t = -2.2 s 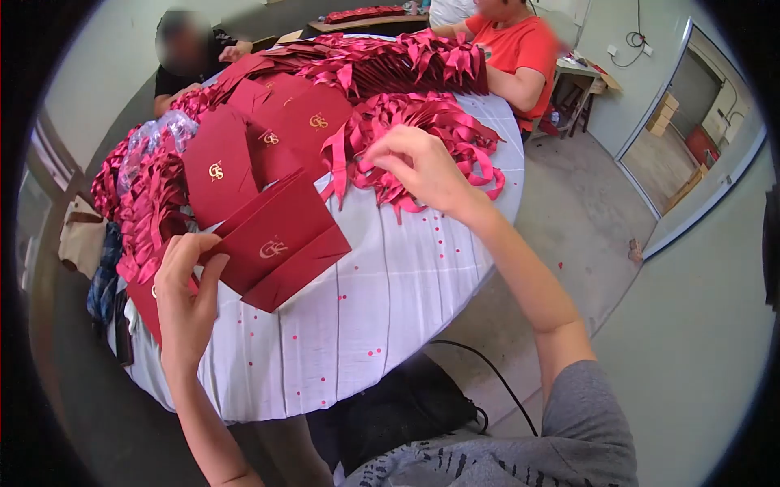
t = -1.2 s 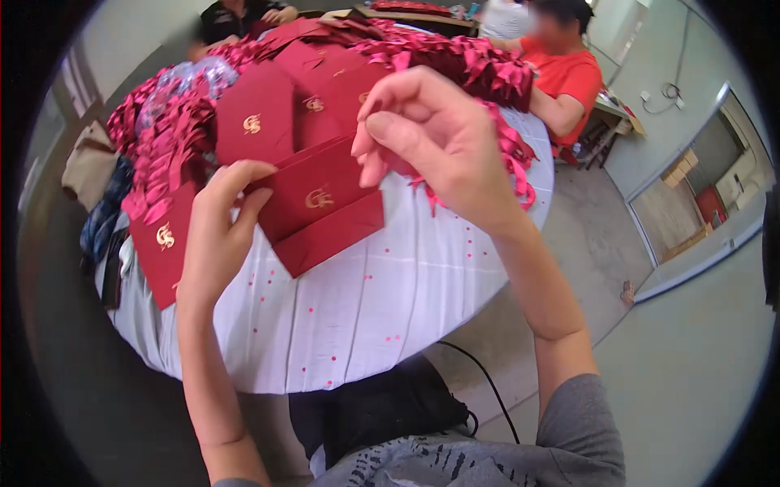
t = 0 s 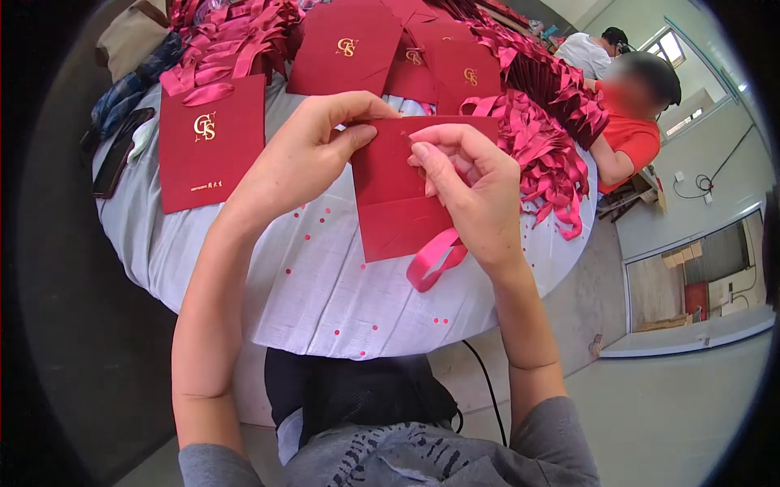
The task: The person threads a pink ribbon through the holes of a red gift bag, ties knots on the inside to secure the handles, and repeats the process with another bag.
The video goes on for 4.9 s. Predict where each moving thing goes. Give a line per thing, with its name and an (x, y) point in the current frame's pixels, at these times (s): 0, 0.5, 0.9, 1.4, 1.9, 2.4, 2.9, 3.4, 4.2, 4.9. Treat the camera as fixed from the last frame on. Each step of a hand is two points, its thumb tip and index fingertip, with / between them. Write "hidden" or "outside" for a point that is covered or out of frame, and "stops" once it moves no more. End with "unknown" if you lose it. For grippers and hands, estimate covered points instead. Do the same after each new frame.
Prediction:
red gift bag with gold logo: (408, 189) (408, 188) (425, 176) (443, 173) (438, 191) (442, 195) (459, 195) (479, 186) (446, 172) (476, 179)
pink satin ribbon: (433, 258) (441, 269) (450, 274) (459, 288) (482, 247) (483, 243) (476, 221) (457, 201) (473, 218) (442, 205)
left hand: (372, 130)/(392, 119) (383, 146)/(395, 121) (393, 156)/(415, 132) (406, 169)/(437, 140) (411, 166)/(440, 144) (407, 167)/(431, 143) (422, 180)/(444, 154) (433, 185)/(441, 167) (429, 171)/(437, 154) (427, 169)/(449, 148)
right hand: (421, 151)/(415, 138) (417, 158)/(423, 153) (429, 164)/(434, 166) (434, 156)/(446, 161) (452, 157)/(472, 134) (447, 173)/(452, 159) (447, 154)/(446, 153) (432, 47)/(426, 62) (485, 179)/(494, 175) (516, 275)/(512, 272)

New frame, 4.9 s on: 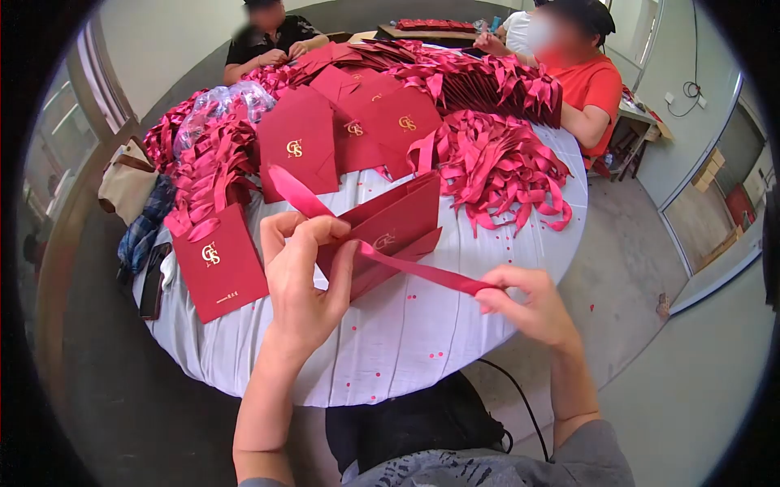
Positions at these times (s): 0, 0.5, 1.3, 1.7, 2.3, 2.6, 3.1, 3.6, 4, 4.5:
red gift bag with gold logo: (384, 237) (407, 231) (391, 241) (386, 242) (403, 243) (413, 235) (418, 237) (409, 244) (401, 242) (401, 244)
pink satin ribbon: (390, 261) (439, 251) (393, 281) (384, 283) (417, 301) (421, 295) (424, 291) (421, 289) (415, 287) (415, 295)
left hand: (347, 245)/(345, 228) (373, 234)/(365, 228) (372, 200)/(379, 185) (374, 206)/(382, 191) (389, 224)/(395, 203) (399, 223)/(409, 203) (399, 219)/(408, 201) (394, 214)/(400, 194) stops
right hand: (479, 295)/(478, 294) (550, 262)/(546, 249) (421, 224)/(417, 245) (405, 224)/(410, 243) (418, 223)/(419, 243) (426, 216)/(430, 231) (426, 216)/(431, 229) (429, 216)/(432, 232) (429, 221)/(433, 240) (424, 223)/(428, 240)

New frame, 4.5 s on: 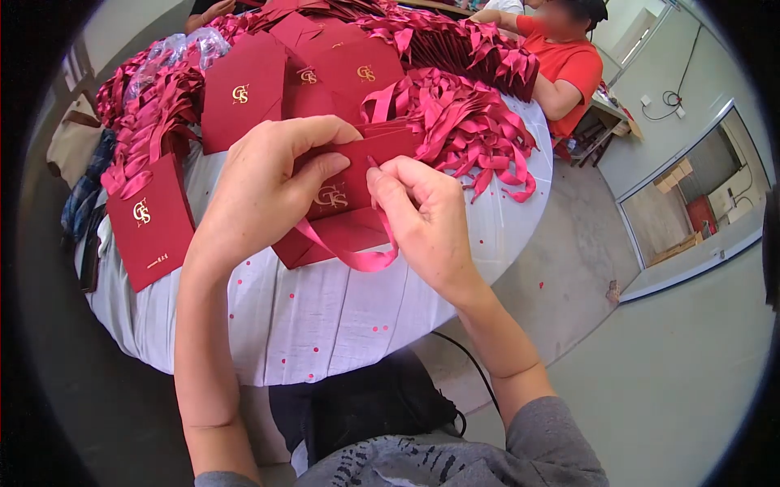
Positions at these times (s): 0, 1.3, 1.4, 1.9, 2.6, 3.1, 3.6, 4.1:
red gift bag with gold logo: (344, 197) (364, 186) (363, 189) (377, 202) (388, 199) (390, 198) (392, 200) (389, 208)
pink satin ribbon: (357, 259) (375, 234) (377, 236) (403, 234) (399, 114) (417, 119) (386, 138) (378, 165)
left hand: (337, 160)/(345, 140) (350, 179)/(374, 127) (350, 180)/(376, 123) (358, 191)/(364, 165) (351, 188)/(362, 169) (381, 202)/(367, 177) (380, 187)/(367, 185) (372, 184)/(359, 186)
right hand: (372, 174)/(376, 195) (386, 176)/(395, 137) (385, 176)/(392, 140) (377, 168)/(384, 162) (423, 42)/(403, 47) (390, 151)/(375, 146) (388, 116)/(367, 128) (377, 132)/(370, 137)

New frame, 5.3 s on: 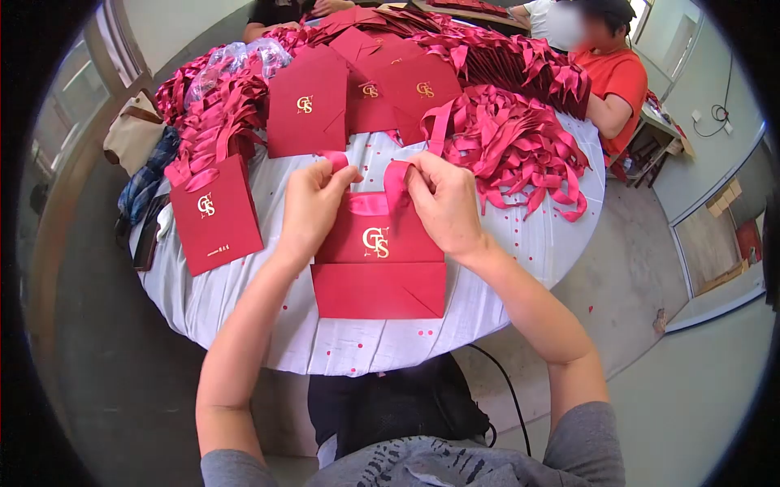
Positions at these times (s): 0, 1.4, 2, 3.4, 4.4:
red gift bag with gold logo: (379, 253) (390, 280) (394, 278) (396, 215) (400, 196)
pink satin ribbon: (369, 203) (367, 240) (363, 236) hidden hidden
left hand: (351, 171)/(354, 184) (437, 308)/(434, 235) (439, 306)/(439, 228) (324, 191)/(336, 150) (339, 169)/(352, 154)
right hand: (406, 169)/(406, 175) (392, 199)/(404, 204) (394, 182)/(403, 200) (410, 175)/(421, 172) (408, 168)/(419, 157)

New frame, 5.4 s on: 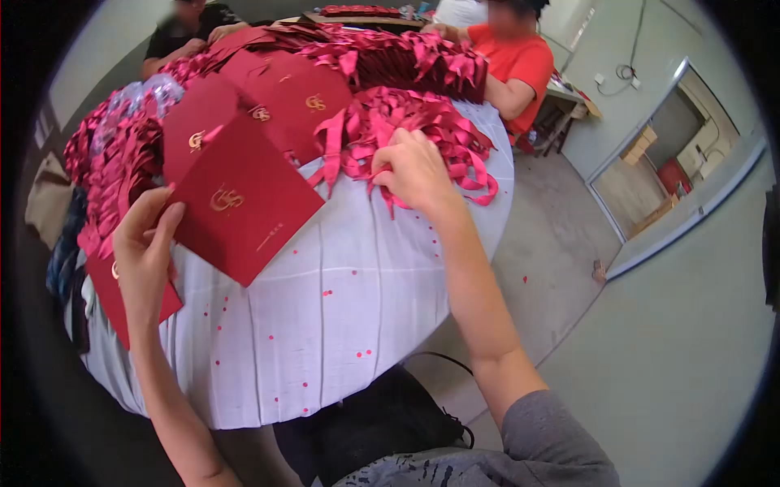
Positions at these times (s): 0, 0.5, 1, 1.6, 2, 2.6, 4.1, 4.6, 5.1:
red gift bag with gold logo: (244, 201) (241, 219) (251, 247) (251, 246) (241, 244) (232, 230) (235, 236) (230, 239) (235, 247)
pink satin ribbon: (212, 133) (225, 151) (241, 172) (242, 170) (238, 159) (228, 150) (231, 146) (234, 150) hidden
pink satin ribbon: (388, 189) (284, 165) (233, 209) (258, 211) (258, 218) (252, 218) (250, 215) (251, 256) (245, 268)
left hand: (173, 207)/(173, 193) (181, 203)/(187, 193) (201, 212)/(214, 201) (201, 216)/(209, 208) (207, 229)/(204, 202) (203, 236)/(198, 211) (204, 235)/(201, 211) (198, 231)/(195, 204) (210, 241)/(202, 208)
right hand: (381, 178)/(380, 167) (269, 144)/(270, 129) (230, 205)/(240, 220) (238, 222)/(246, 223) (234, 226)/(243, 231) (225, 227)/(237, 236) (220, 220)/(234, 226) (220, 220)/(229, 221) (216, 185)/(228, 174)

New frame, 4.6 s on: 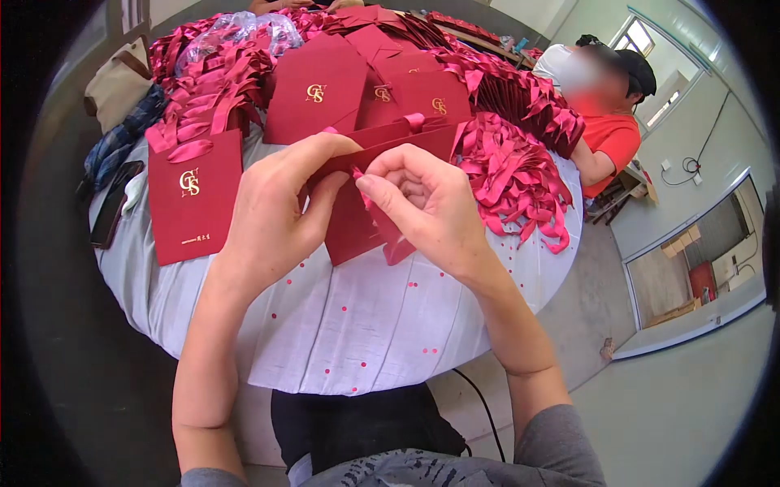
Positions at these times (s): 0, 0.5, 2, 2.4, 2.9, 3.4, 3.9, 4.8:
red gift bag with gold logo: (372, 201) (384, 211) (410, 213) (365, 198) (352, 179) (389, 190) (383, 195) (372, 195)
pink satin ribbon: (413, 122) hidden hidden (393, 112) (367, 105) (412, 121) (403, 122) (398, 120)
pink satin ribbon: (384, 225) (385, 235) (383, 208) (372, 201) (376, 155) (439, 149) (437, 182) (391, 209)
left hand: (335, 179)/(348, 151) (352, 194)/(366, 159) (373, 208)/(378, 182) (341, 165)/(332, 150) (304, 144)/(304, 130) (351, 143)/(351, 134) (375, 142)/(378, 126) (374, 146)/(380, 133)
right hand: (367, 178)/(370, 183) (391, 145)/(403, 140) (307, 44)/(297, 63) (362, 148)/(382, 158) (448, 171)/(444, 174) (539, 118)/(531, 109) (491, 122)/(462, 119) (406, 171)/(407, 189)

